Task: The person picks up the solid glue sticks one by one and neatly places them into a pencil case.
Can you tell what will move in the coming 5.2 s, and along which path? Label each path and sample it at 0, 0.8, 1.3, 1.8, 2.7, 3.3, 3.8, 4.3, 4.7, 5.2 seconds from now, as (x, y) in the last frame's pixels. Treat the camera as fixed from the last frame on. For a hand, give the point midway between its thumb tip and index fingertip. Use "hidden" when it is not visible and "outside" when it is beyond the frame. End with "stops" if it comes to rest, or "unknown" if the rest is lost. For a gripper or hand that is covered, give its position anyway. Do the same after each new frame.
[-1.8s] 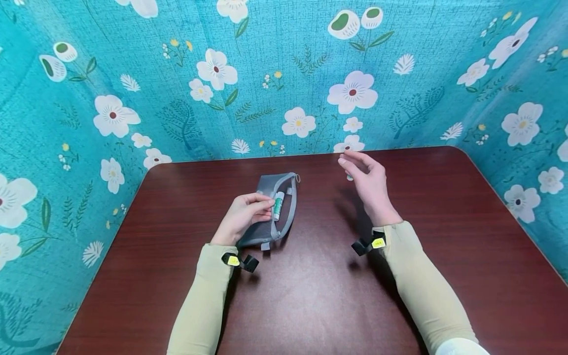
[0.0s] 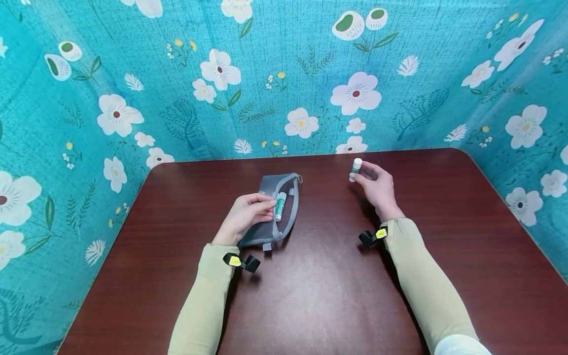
green and white glue stick: (356, 170) (356, 169) (356, 169) (356, 171) (356, 165) (355, 162) (353, 160) (351, 157) (349, 157) (344, 158)
right hand: (363, 167) (360, 169) (360, 170) (362, 169) (362, 163) (361, 159) (360, 157) (358, 155) (355, 155) (350, 156)

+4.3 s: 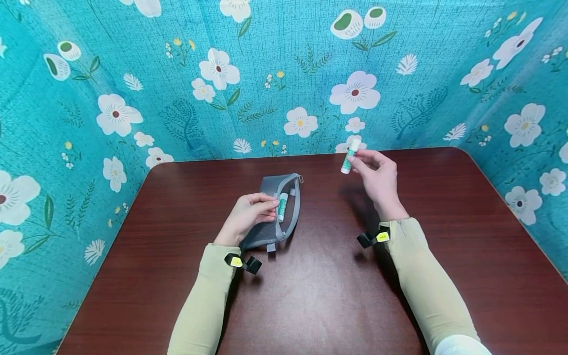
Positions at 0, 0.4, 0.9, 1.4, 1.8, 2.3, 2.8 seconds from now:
green and white glue stick: (350, 156) (347, 156) (343, 157) (335, 160) (327, 166) (314, 178) (306, 188)
right hand: (357, 154) (354, 154) (349, 156) (342, 159) (334, 163) (321, 174) (314, 184)

